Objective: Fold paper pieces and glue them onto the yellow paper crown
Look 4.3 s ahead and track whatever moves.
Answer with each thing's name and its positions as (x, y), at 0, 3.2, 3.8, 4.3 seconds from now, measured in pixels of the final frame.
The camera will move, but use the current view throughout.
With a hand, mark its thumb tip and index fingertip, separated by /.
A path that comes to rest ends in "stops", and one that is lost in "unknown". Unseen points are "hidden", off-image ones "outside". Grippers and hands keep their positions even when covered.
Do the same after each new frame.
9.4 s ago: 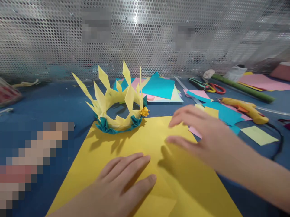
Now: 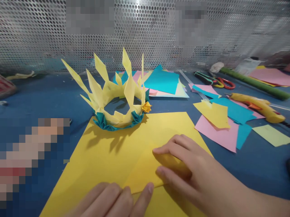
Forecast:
yellow origami paper square: (150, 172) (150, 163) (159, 169) (158, 185)
right hand: (161, 164)/(154, 157) (165, 178)/(181, 166) (176, 189)/(191, 177) (164, 211)/(147, 164)

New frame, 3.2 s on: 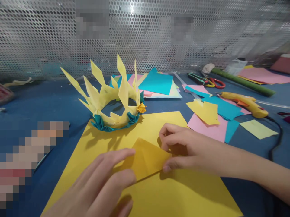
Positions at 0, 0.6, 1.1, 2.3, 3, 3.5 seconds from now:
yellow origami paper square: (146, 159) (150, 160) (153, 177) (141, 173) (143, 179) (141, 184)
right hand: (159, 171)/(173, 160) (162, 173)/(177, 165) (156, 198)/(142, 159) (150, 171)/(151, 177) (151, 182)/(149, 189) (146, 186)/(146, 196)

